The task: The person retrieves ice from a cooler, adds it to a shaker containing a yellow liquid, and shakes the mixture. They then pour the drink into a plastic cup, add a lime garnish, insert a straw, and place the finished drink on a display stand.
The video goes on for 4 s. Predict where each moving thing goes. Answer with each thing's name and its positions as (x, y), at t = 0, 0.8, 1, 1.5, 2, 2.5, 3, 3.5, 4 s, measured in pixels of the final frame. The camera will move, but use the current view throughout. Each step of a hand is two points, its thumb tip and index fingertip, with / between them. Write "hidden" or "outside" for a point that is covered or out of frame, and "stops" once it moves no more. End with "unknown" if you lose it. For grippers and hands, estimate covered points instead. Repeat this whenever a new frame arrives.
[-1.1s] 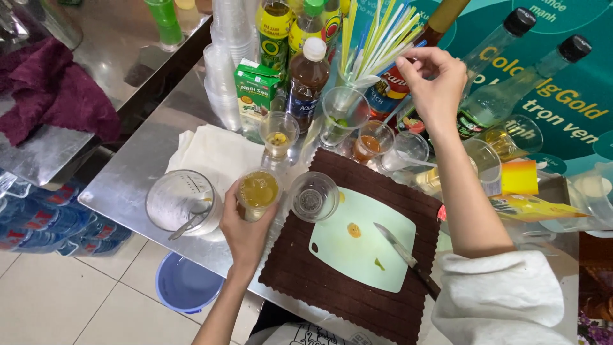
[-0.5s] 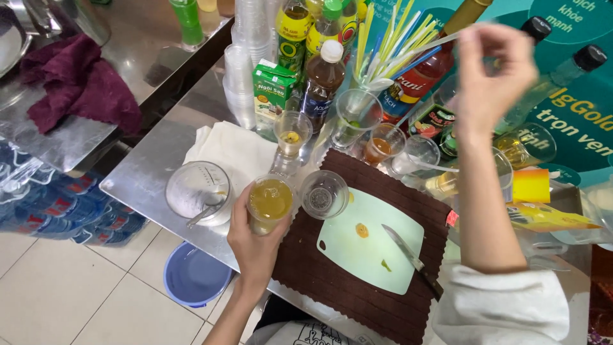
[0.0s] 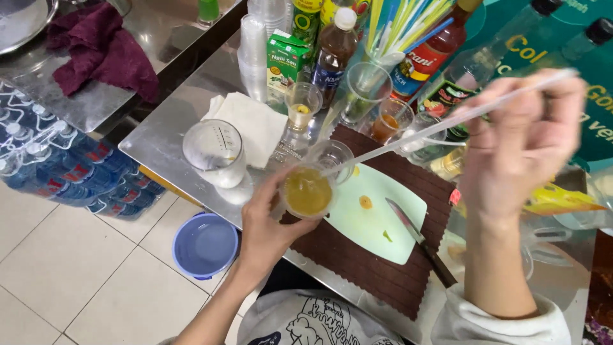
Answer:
plastic cup of yellow drink: (306, 193) (361, 248) (370, 247) (418, 219) (443, 164) (335, 267) outside outside outside
clear plastic straw: (445, 125) (419, 185) (426, 192) (510, 187) (610, 140) (538, 307) hidden outside outside
left hand: (319, 216)/(296, 167) (370, 273)/(358, 217) (377, 273)/(365, 213) (426, 254)/(409, 187) (430, 218)/(432, 136) (315, 336)/(349, 222) outside outside outside
right hand: (522, 88)/(530, 90) (453, 168)/(463, 153) (456, 179)/(459, 150) (518, 241)/(500, 216) (520, 272)/(484, 250) outside/(390, 334) outside outside/(140, 333) (83, 205)/(103, 202)

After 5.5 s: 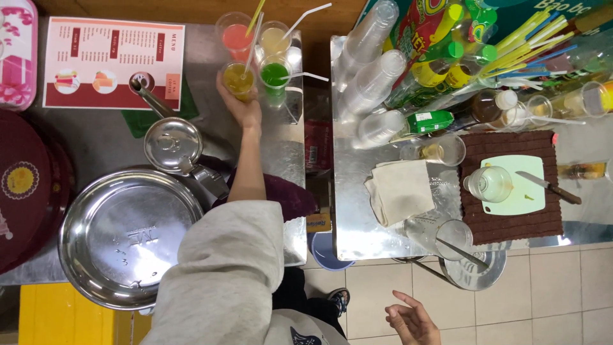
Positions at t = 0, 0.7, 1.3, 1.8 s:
left hand: (228, 80)/(220, 72) (253, 88)/(202, 66) (259, 119)/(221, 111) (346, 261)/(322, 248)
right hand: (391, 311)/(395, 294) (398, 320)/(405, 302) outside/(416, 325) outside

